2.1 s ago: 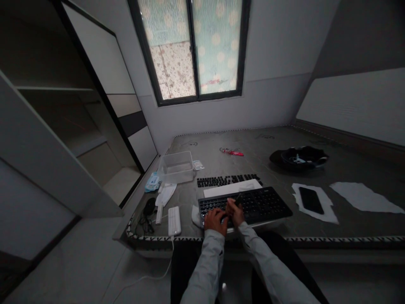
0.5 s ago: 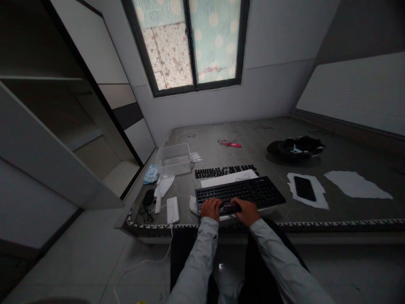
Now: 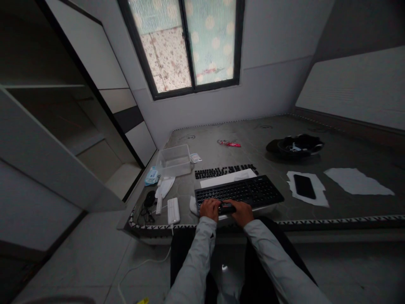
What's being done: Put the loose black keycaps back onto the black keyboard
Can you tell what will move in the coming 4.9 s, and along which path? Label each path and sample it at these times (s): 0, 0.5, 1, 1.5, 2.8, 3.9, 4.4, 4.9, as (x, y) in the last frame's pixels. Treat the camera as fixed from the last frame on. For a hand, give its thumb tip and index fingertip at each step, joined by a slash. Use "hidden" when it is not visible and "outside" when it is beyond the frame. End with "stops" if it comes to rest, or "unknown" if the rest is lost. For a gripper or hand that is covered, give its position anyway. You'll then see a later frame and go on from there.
black keycap prying tool: (228, 209) (229, 209) (229, 210) (228, 211) (236, 206) (235, 203) (235, 203) (237, 208)
black keycap: hidden hidden hidden (217, 208) (207, 177) hidden hidden hidden
left hand: (218, 203)/(221, 205) (220, 204)/(221, 205) (221, 205)/(221, 204) (221, 204)/(221, 206) (207, 177)/(205, 179) (214, 168)/(212, 168) unknown
right hand: (229, 208)/(223, 202) (231, 209)/(225, 204) (235, 212)/(223, 202) (235, 213)/(222, 205) (239, 203)/(230, 198) (234, 196)/(231, 194) (234, 196)/(231, 194) (236, 200)/(233, 198)

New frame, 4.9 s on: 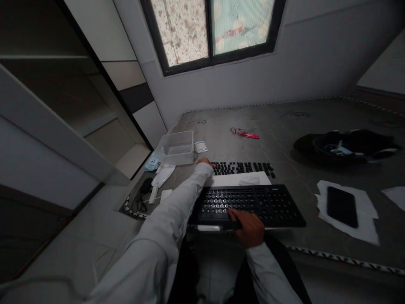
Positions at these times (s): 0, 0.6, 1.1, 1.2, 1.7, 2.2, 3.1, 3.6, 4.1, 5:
black keycap prying tool: (231, 225) (257, 232) (226, 207) (224, 202) (218, 203) (211, 197) (214, 200) (211, 214) (217, 213) (225, 234)
right hand: (232, 216)/(229, 211) (248, 219)/(242, 220) (220, 196)/(219, 201) (215, 193)/(215, 198) (209, 195)/(210, 201) (201, 194)/(204, 199) (202, 196)/(207, 205) (198, 206)/(204, 213) (204, 205)/(205, 210) (222, 223)/(222, 221)

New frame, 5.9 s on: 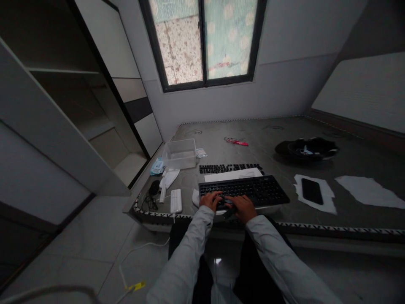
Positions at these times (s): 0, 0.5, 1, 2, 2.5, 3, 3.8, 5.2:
black keycap prying tool: (230, 212) (230, 210) (230, 211) (230, 210) (231, 210) (235, 202) (234, 202) (234, 209)
right hand: (228, 205)/(225, 198) (229, 202)/(226, 198) (230, 203)/(227, 200) (231, 203)/(227, 199) (231, 203)/(227, 199) (232, 199)/(236, 195) (230, 201)/(237, 200) (237, 209)/(236, 205)

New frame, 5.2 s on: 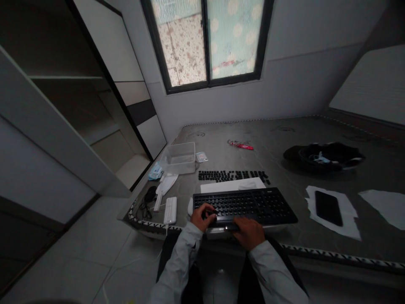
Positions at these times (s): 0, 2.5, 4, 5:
black keycap prying tool: (230, 227) (233, 231) (226, 244) (225, 237)
left hand: (215, 216)/(214, 210) (211, 174)/(208, 173) (214, 256)/(217, 253) (214, 254)/(218, 245)
right hand: (234, 228)/(233, 222) (232, 226)/(230, 215) (231, 224)/(227, 235) (224, 225)/(220, 230)

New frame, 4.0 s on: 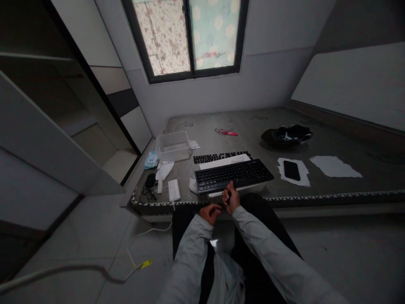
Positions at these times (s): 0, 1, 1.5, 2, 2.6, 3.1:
black keycap prying tool: (229, 196) (227, 192) (230, 195) (228, 190) (231, 179) (224, 169)
left hand: (220, 209)/(221, 209) (219, 209)/(221, 203) (222, 211)/(224, 211) (216, 207)/(219, 209) (209, 199)/(210, 203) (215, 186)/(213, 181)
right hand: (232, 181)/(229, 191) (227, 183)/(223, 190) (232, 184)/(227, 191) (224, 188)/(223, 187) (230, 173)/(231, 177) (221, 163)/(221, 170)

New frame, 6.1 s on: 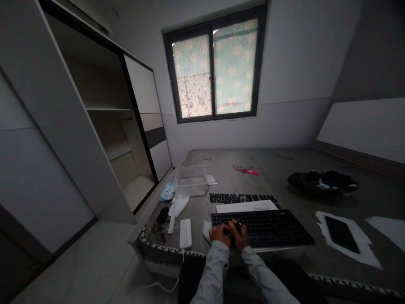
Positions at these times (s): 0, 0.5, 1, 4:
black keycap prying tool: (238, 227) (246, 230) (264, 232) (243, 259)
black keycap: hidden (231, 237) (227, 243) (231, 261)
left hand: (229, 235)/(229, 231) (235, 235)/(237, 234) (234, 239)/(235, 234) (234, 263)/(231, 262)
right hand: (230, 223)/(233, 226) (244, 219)/(246, 226) (253, 229)/(258, 236) (236, 266)/(236, 261)

